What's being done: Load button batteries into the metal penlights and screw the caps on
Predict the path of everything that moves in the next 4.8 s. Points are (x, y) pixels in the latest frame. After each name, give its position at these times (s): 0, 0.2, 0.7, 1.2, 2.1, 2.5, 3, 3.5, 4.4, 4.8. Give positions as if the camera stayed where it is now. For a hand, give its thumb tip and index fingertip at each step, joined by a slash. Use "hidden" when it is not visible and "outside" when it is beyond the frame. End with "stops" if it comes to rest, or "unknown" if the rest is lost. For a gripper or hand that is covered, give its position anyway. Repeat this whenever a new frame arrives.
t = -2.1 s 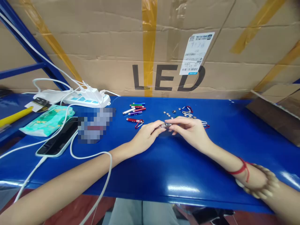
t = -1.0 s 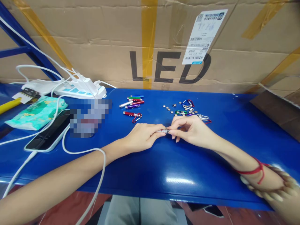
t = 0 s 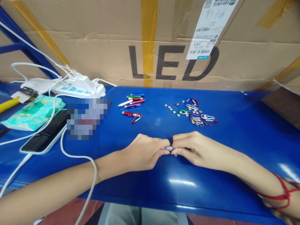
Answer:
silver metal penlight: (167, 149) (169, 151) (166, 140) (168, 143) (169, 149) (168, 152) (169, 156) (170, 154) (166, 150) (165, 146)
small metal penlight cap: (173, 149) (173, 151) (172, 140) (174, 144) (174, 150) (173, 154) hidden hidden (172, 153) (211, 150)
left hand: (165, 148)/(163, 153) (165, 152)/(164, 155) (168, 142)/(174, 139) (167, 142)/(173, 145) (165, 149)/(163, 149) (164, 153)/(164, 153) (160, 152)/(164, 157) (161, 151)/(164, 156) (169, 149)/(162, 153) (174, 148)/(165, 148)
right hand: (172, 150)/(177, 161) (172, 152)/(180, 166) (169, 144)/(177, 155) (177, 145)/(178, 143) (177, 146)/(178, 150) (176, 149)/(173, 153) (174, 149)/(173, 159) (174, 148)/(173, 160) (172, 151)/(176, 157) (175, 134)/(178, 139)

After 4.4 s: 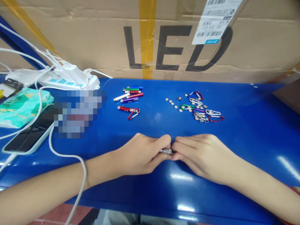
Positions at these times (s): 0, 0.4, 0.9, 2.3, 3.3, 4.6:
silver metal penlight: (166, 151) (165, 147) (161, 142) (164, 140) (165, 143) (155, 128)
small metal penlight cap: (172, 151) (217, 149) outside stops
silver button battery: hidden hidden (287, 166) (287, 166) hidden (165, 128)
left hand: (169, 150)/(162, 154) (175, 149)/(165, 149) (172, 145)/(164, 145) (175, 144)/(167, 145) (174, 147)/(166, 149) (164, 126)/(159, 131)
right hand: (173, 153)/(177, 158) (177, 133)/(180, 137) (189, 109)/(187, 108) (245, 137)/(239, 133) (236, 139)/(230, 130) (167, 124)/(166, 124)

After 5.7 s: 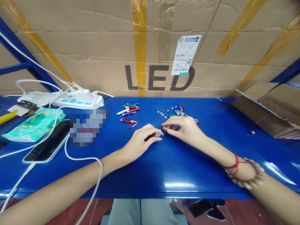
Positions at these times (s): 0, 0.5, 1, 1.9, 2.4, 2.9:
left hand: (162, 135)/(164, 136) (161, 136)/(163, 140) (159, 134)/(160, 129) (159, 137)/(159, 126) (159, 136)/(163, 124) (158, 135)/(164, 130)
right hand: (165, 128)/(162, 128) (159, 136)/(158, 135) (163, 131)/(159, 129) (165, 133)/(159, 133) (164, 134)/(160, 130) (164, 137)/(158, 133)

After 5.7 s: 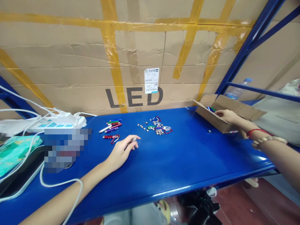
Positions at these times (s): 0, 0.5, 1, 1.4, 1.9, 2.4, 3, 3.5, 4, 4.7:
small open cardboard box: (223, 115) (223, 115) (223, 115) (221, 123) stops

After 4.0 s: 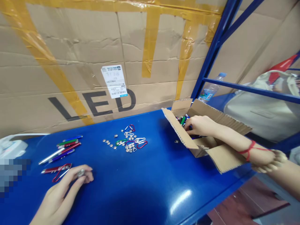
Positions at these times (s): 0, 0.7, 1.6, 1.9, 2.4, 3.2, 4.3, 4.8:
silver metal penlight: (81, 173) (71, 177) (66, 181) (69, 181) (72, 172) (63, 171) stops
left hand: (86, 176)/(89, 171) (74, 179)/(85, 173) (69, 184)/(80, 176) (71, 184)/(83, 175) (77, 171)/(85, 166) (69, 171)/(80, 164) stops
right hand: (187, 131)/(185, 133) (189, 130)/(190, 131) (184, 128)/(187, 125) (198, 125)/(193, 128) (188, 129)/(189, 130) (185, 133)/(190, 133) unknown

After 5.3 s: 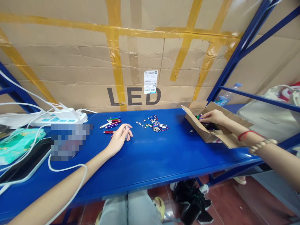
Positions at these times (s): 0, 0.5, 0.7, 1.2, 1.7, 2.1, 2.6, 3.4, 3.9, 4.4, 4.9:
silver metal penlight: (126, 128) (126, 128) (126, 129) (126, 129) (126, 128) (127, 129) (127, 129) (129, 132) (133, 136) (133, 135) (131, 133)
small open cardboard box: (210, 123) (210, 123) (210, 123) (216, 121) (221, 119) (220, 117) (216, 114) stops
small metal penlight cap: (191, 131) (191, 131) (191, 131) (191, 131) (191, 131) (191, 131) (191, 131) (134, 120) (132, 132) (137, 121) hidden
left hand: (131, 127)/(132, 128) (131, 127)/(132, 128) (131, 128)/(132, 129) (131, 128)/(132, 129) (131, 128)/(132, 129) (132, 129)/(133, 130) (132, 129)/(133, 129) (132, 132)/(133, 135) (135, 137)/(137, 136) (133, 135)/(137, 136) (131, 133)/(136, 134)
right hand: (198, 117)/(201, 116) (196, 135)/(190, 136) (193, 137)/(188, 138) (193, 123)/(189, 123) (195, 121)/(192, 121) (212, 129)/(208, 129) (195, 119)/(191, 118) (138, 124)/(139, 122) (136, 135)/(134, 134) (143, 125)/(143, 124) (164, 123)/(166, 124)

